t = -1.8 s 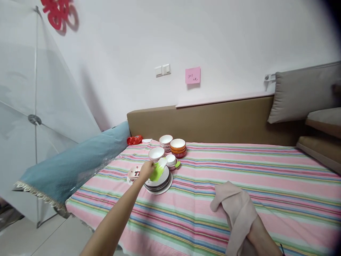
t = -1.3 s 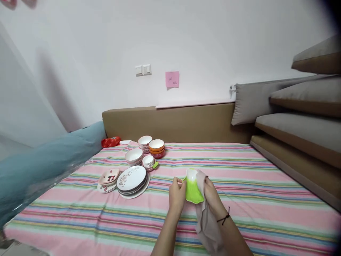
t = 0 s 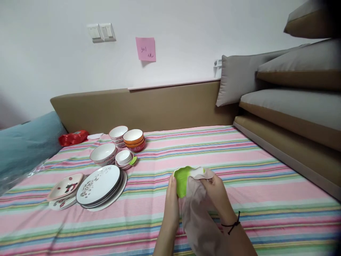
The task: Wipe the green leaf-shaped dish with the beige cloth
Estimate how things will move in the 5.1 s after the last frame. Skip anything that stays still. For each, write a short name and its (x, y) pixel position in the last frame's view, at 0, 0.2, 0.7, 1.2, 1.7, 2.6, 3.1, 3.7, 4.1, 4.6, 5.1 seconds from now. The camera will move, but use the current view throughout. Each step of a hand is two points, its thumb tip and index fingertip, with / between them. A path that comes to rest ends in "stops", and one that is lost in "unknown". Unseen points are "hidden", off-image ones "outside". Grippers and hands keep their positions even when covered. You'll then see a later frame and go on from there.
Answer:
green leaf-shaped dish: (186, 181) (180, 183) (184, 183) (175, 178) (175, 177) (169, 176) (163, 175) (161, 177) (163, 177) (165, 179) (161, 179)
beige cloth: (198, 213) (198, 216) (200, 221) (198, 225) (197, 224) (191, 221) (183, 210) (184, 227) (189, 209) (195, 210) (191, 209)
left hand: (173, 176)/(179, 171) (166, 175)/(173, 171) (170, 175)/(178, 172) (156, 175)/(168, 166) (159, 174)/(170, 165) (155, 174)/(168, 164) (146, 174)/(160, 164) (145, 173)/(160, 167) (148, 174)/(164, 168) (151, 171)/(165, 168) (148, 173)/(160, 169)
right hand: (198, 174)/(198, 174) (196, 177)/(200, 186) (201, 179)/(200, 185) (186, 187)/(185, 188) (184, 187)/(184, 189) (178, 184)/(174, 178) (174, 196)/(171, 184) (174, 198)/(163, 188) (169, 208)/(161, 186) (164, 214)/(161, 190) (162, 214)/(157, 191)

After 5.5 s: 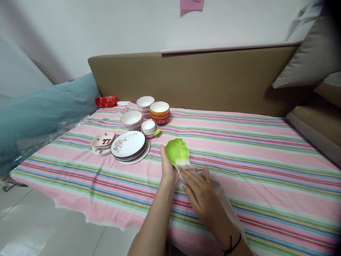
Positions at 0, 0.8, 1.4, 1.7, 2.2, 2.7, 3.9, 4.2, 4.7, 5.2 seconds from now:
green leaf-shaped dish: (178, 154) (180, 154) (188, 153) (191, 155) (196, 158) (196, 158) (190, 155) (185, 155) stops
beige cloth: (212, 188) (197, 180) (196, 176) (199, 182) (204, 185) (201, 188) (199, 180) (193, 185) (198, 191) (203, 192)
left hand: (162, 144)/(177, 142) (165, 143)/(178, 140) (174, 144)/(190, 144) (178, 144)/(195, 145) (185, 146)/(204, 150) (184, 146)/(201, 150) (178, 144)/(187, 143) (168, 143)/(181, 142) (169, 145)/(185, 144) (171, 144)/(186, 143)
right hand: (185, 186)/(178, 171) (183, 189)/(181, 169) (187, 179)/(188, 161) (192, 176)/(191, 160) (199, 171)/(201, 154) (200, 168)/(197, 161) (193, 188)/(185, 166) (197, 188)/(183, 169) (199, 186)/(185, 166) (204, 178)/(194, 171)

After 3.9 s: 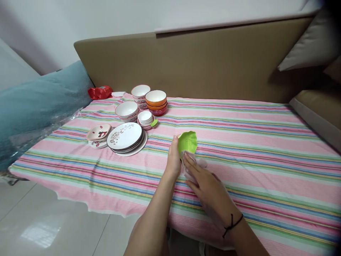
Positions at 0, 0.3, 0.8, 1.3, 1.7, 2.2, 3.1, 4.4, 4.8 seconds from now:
green leaf-shaped dish: (187, 146) (182, 145) (183, 145) (182, 146) (191, 146) (197, 146) (197, 146) (199, 144) (180, 150)
beige cloth: (197, 169) (190, 175) (195, 180) (200, 181) (211, 182) (207, 170) (211, 169) (221, 184) (202, 156)
left hand: (175, 134)/(184, 134) (164, 134)/(178, 132) (166, 135)/(182, 134) (167, 135)/(183, 133) (180, 136)/(194, 139) (186, 137)/(200, 139) (186, 138)/(201, 139) (193, 142)/(199, 140) (173, 135)/(184, 135)
right hand: (190, 177)/(182, 157) (195, 178)/(180, 159) (196, 175)/(182, 157) (201, 168)/(191, 162) (179, 170)/(183, 149) (185, 165)/(189, 145) (184, 163)/(189, 143) (191, 158)/(191, 141) (186, 170)/(175, 162)

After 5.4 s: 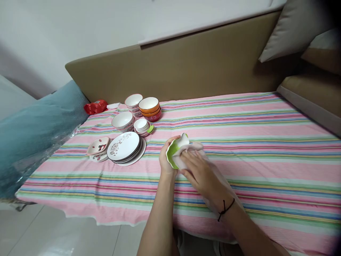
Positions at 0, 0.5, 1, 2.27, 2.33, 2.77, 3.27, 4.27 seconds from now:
green leaf-shaped dish: (176, 151) (178, 153) (176, 152) (186, 148) stops
beige cloth: (198, 158) (197, 163) (196, 159) (205, 176) (206, 177) (201, 182) (202, 183) (204, 184)
left hand: (169, 141)/(177, 138) (174, 142)/(182, 140) (170, 141)/(177, 139) (177, 141)/(187, 138) (176, 141)/(186, 138) (175, 141)/(184, 139) (188, 145)/(189, 136) (178, 141)/(187, 141)
right hand: (181, 170)/(177, 154) (185, 162)/(180, 155) (183, 170)/(174, 159) unknown

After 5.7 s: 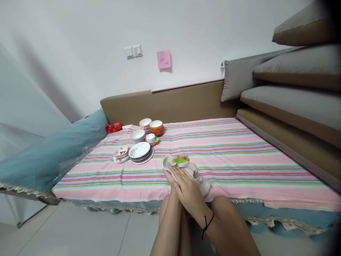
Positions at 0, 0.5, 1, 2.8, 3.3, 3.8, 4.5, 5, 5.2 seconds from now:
green leaf-shaped dish: hidden (181, 152) hidden (185, 147) (186, 146) (192, 148) (186, 149) stops
beige cloth: (193, 176) (203, 176) (193, 166) (189, 156) (189, 158) (194, 173) (191, 158) (189, 159) (192, 170)
right hand: (174, 180)/(170, 167) (194, 160)/(184, 157) (182, 157)/(179, 151) (179, 163)/(177, 153) (183, 158)/(180, 152) (191, 152)/(187, 145) (180, 162)/(178, 155) (180, 162)/(179, 155) (183, 159)/(185, 149)

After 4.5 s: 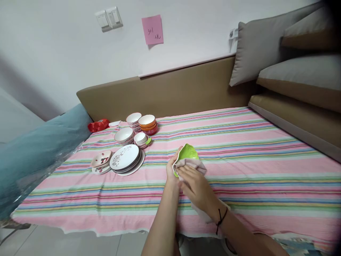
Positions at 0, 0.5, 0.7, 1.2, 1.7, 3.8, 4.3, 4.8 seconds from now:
green leaf-shaped dish: (186, 157) (186, 158) (186, 161) (183, 157) (184, 157) (191, 157) (190, 163) (190, 169)
beige cloth: (195, 174) (192, 175) (198, 194) (185, 176) (190, 173) (198, 183) (200, 190) (205, 192)
left hand: (180, 154)/(183, 145) (180, 156)/(184, 146) (182, 157)/(186, 147) (176, 154)/(177, 144) (177, 154)/(179, 145) (181, 155)/(187, 153) unknown
right hand: (178, 180)/(175, 168) (178, 182)/(177, 166) (183, 175)/(185, 158) (178, 189)/(170, 177) (177, 183)/(171, 169) (182, 179)/(174, 163) (191, 167)/(183, 153) (202, 159)/(198, 161)

